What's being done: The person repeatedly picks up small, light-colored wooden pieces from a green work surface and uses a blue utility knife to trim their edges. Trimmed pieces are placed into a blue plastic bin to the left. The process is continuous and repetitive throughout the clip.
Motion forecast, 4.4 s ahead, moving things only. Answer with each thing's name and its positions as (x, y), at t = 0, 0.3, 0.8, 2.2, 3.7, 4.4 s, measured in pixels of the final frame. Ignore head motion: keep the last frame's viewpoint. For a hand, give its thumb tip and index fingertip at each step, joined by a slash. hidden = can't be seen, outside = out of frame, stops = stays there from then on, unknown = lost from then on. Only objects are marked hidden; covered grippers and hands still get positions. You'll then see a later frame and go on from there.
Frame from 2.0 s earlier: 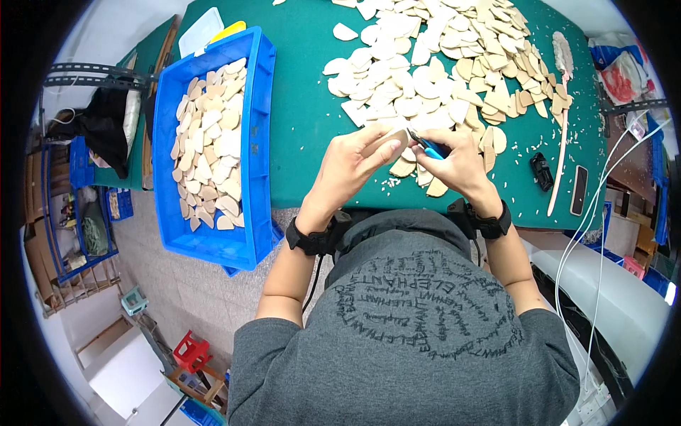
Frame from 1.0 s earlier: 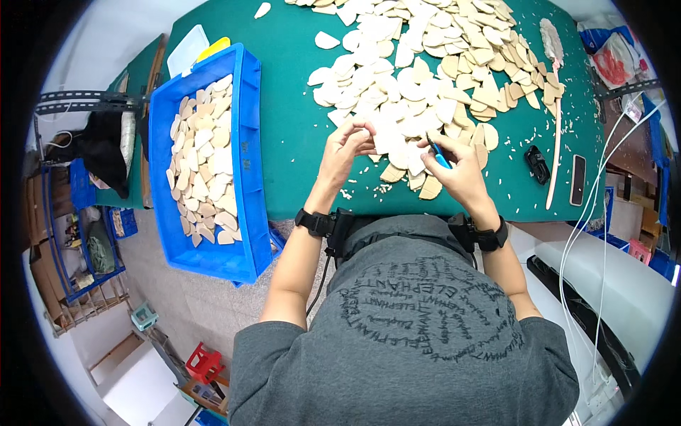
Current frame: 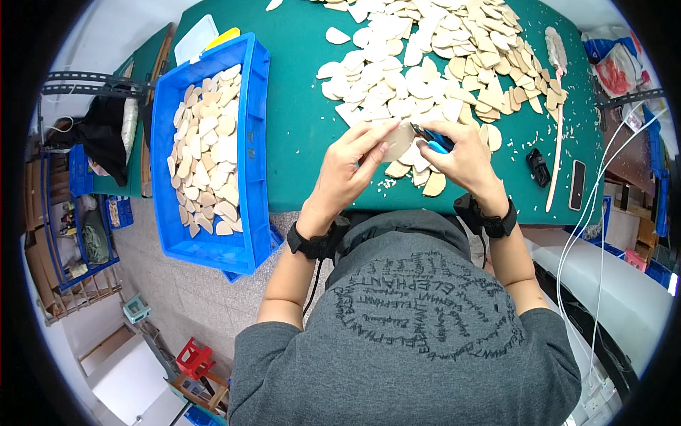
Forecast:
blue-handled cutters: (432, 140) (430, 141) (427, 135) (419, 144) (450, 141) (425, 148)
half-round wooden piece: (396, 142) (395, 142) (283, 131) hidden hidden hidden
half-round wooden piece: hidden hidden hidden hidden (372, 132) (387, 133)
left hand: (387, 145)/(398, 119) (382, 147)/(396, 124) (271, 140)/(271, 119) (387, 134)/(378, 125) (349, 113)/(341, 113) (372, 146)/(375, 141)
right hand: (422, 146)/(422, 129) (421, 147)/(417, 132) (415, 141)/(413, 134) (405, 146)/(410, 129) (437, 143)/(435, 135) (413, 155)/(409, 148)

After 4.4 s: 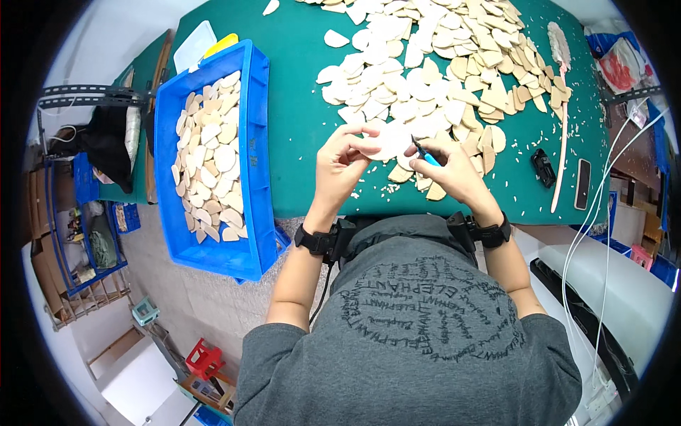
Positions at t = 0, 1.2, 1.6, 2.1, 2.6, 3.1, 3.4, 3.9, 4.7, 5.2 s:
blue-handled cutters: (427, 154) (421, 154) (418, 154) (428, 146) (446, 157) (423, 153) (421, 153) (418, 153) (441, 159) (424, 155)
half-round wooden piece: (387, 142) (378, 156) (378, 154) (286, 142) hidden hidden hidden hidden hidden hidden
half-round wooden piece: hidden hidden hidden (372, 136) (393, 137) (383, 155) (379, 159) (375, 159) hidden hidden
left hand: (373, 154)/(375, 150) (388, 157)/(389, 135) (388, 156)/(387, 133) (288, 141)/(281, 132) (397, 139)/(385, 129) (389, 151)/(388, 135) (387, 152)/(385, 137) (383, 152)/(381, 137) (378, 136)/(363, 138) (369, 134)/(371, 116)
right hand: (414, 162)/(410, 155) (411, 164)/(408, 156) (408, 163)/(405, 155) (412, 153)/(412, 152) (431, 160)/(430, 159) (414, 160)/(412, 140) (410, 159)/(408, 141) (409, 163)/(403, 150) (429, 164)/(427, 156) (411, 163)/(410, 155)

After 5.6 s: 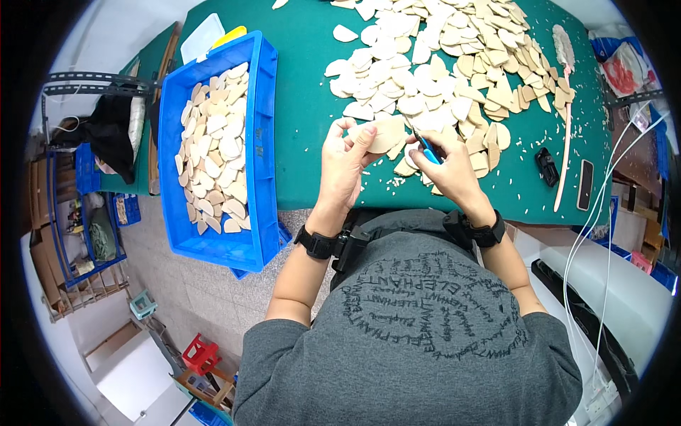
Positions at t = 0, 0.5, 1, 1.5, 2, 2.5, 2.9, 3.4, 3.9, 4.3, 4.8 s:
blue-handled cutters: (427, 149) (426, 144) (426, 143) (425, 140) (454, 148) (435, 153) (427, 147) (427, 146) (430, 135) (420, 140) (416, 119)
half-round wooden piece: (380, 134) (383, 138) (383, 138) (364, 140) hidden hidden hidden hidden hidden hidden hidden
half-round wooden piece: (396, 149) (396, 149) (396, 149) (396, 149) (396, 149) (390, 137) (384, 141) (383, 139) (368, 136) (350, 139) (378, 150)
left hand: (368, 125)/(359, 122) (375, 131)/(359, 127) (382, 133)/(360, 133) (361, 134)/(342, 134) (387, 141)/(372, 127) (396, 139)/(384, 134) (395, 142)/(377, 137) (397, 142)/(376, 136) (377, 137)/(365, 131) (344, 139)/(349, 120) (373, 146)/(382, 130)
right hand: (412, 153)/(412, 139) (411, 148)/(412, 132) (413, 148)/(412, 137) (411, 146)/(408, 140) (440, 150)/(438, 143) (422, 156)/(422, 143) (412, 153)/(416, 134) (416, 151)/(413, 138) (415, 138)/(413, 133) (394, 143)/(392, 127) (394, 124)/(388, 129)

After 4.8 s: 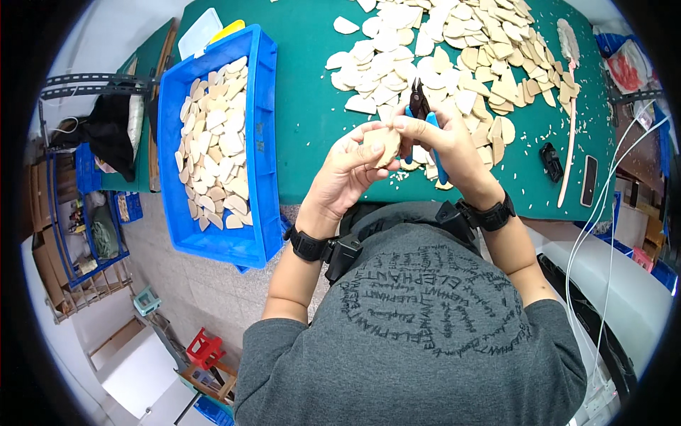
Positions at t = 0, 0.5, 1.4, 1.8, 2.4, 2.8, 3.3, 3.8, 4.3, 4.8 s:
blue-handled cutters: (421, 115) (457, 121) (462, 142) (450, 138) (444, 139) (454, 130) (473, 146) (446, 141) (429, 142) (429, 142)
half-round wooden piece: (382, 146) (285, 128) hidden hidden hidden hidden hidden hidden hidden hidden
half-round wooden piece: hidden hidden (409, 112) (407, 132) (402, 133) (282, 116) hidden hidden hidden hidden
half-round wooden piece: (387, 114) (387, 114) (387, 114) (387, 114) (387, 114) (387, 114) (391, 117) (374, 114) (375, 123) (383, 129)
left hand: (377, 143)/(385, 125) (289, 127)/(274, 114) (402, 118)/(398, 99) (397, 140)/(393, 116) (392, 145)/(388, 122) (277, 130)/(260, 113) (398, 124)/(378, 117) (375, 115)/(395, 118) (376, 115)/(376, 105) (380, 122)/(377, 120)
right hand: (399, 120)/(392, 125) (437, 123)/(431, 121) (449, 141)/(451, 133) (434, 142)/(433, 127) (433, 143)/(430, 130) (437, 133)/(434, 125) (458, 146)/(456, 137) (431, 145)/(429, 137) (414, 151)/(410, 141) (415, 148)/(414, 133)

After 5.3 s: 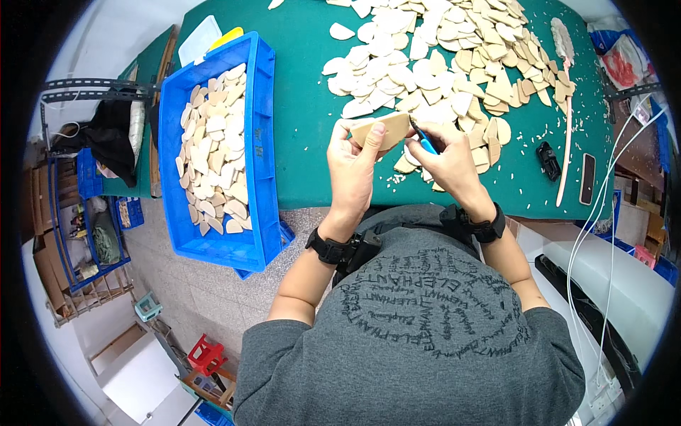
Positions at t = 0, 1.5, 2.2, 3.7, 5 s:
blue-handled cutters: (424, 138) (453, 146) (434, 138) (468, 136) (430, 139)
half-round wooden piece: (358, 109) (369, 124) (390, 135) hidden hidden
left hand: (379, 126)/(371, 124) (378, 125)/(372, 118) (385, 138)/(385, 119) (292, 109)/(283, 107) (394, 121)/(389, 117)
right hand: (410, 143)/(408, 134) (438, 150)/(436, 144) (419, 143)/(417, 126) (451, 137)/(449, 128) (416, 143)/(419, 128)

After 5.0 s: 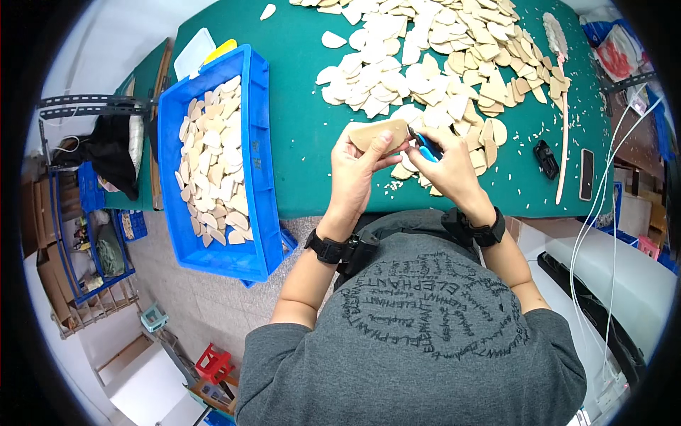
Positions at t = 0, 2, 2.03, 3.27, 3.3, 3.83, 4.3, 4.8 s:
blue-handled cutters: (425, 146) (458, 153) (454, 152) (432, 159) (432, 159) (429, 159) (456, 142) (491, 156)
half-round wooden piece: hidden (409, 146) (407, 145) (392, 163) (392, 163) (388, 162) (232, 148) hidden
half-round wooden piece: hidden hidden hidden hidden hidden hidden (414, 146) (435, 146)
left hand: (386, 131)/(382, 126) (399, 143)/(400, 142) (396, 142)/(397, 140) (389, 156)/(393, 142) (389, 157)/(394, 142) (387, 155)/(393, 142) (228, 147)/(219, 138) (434, 164)/(419, 152)
right hand: (410, 151)/(413, 135) (445, 155)/(442, 150) (442, 154)/(439, 149) (419, 166)/(416, 146) (419, 166)/(416, 145) (421, 166)/(416, 158) (441, 147)/(438, 143) (478, 157)/(475, 151)

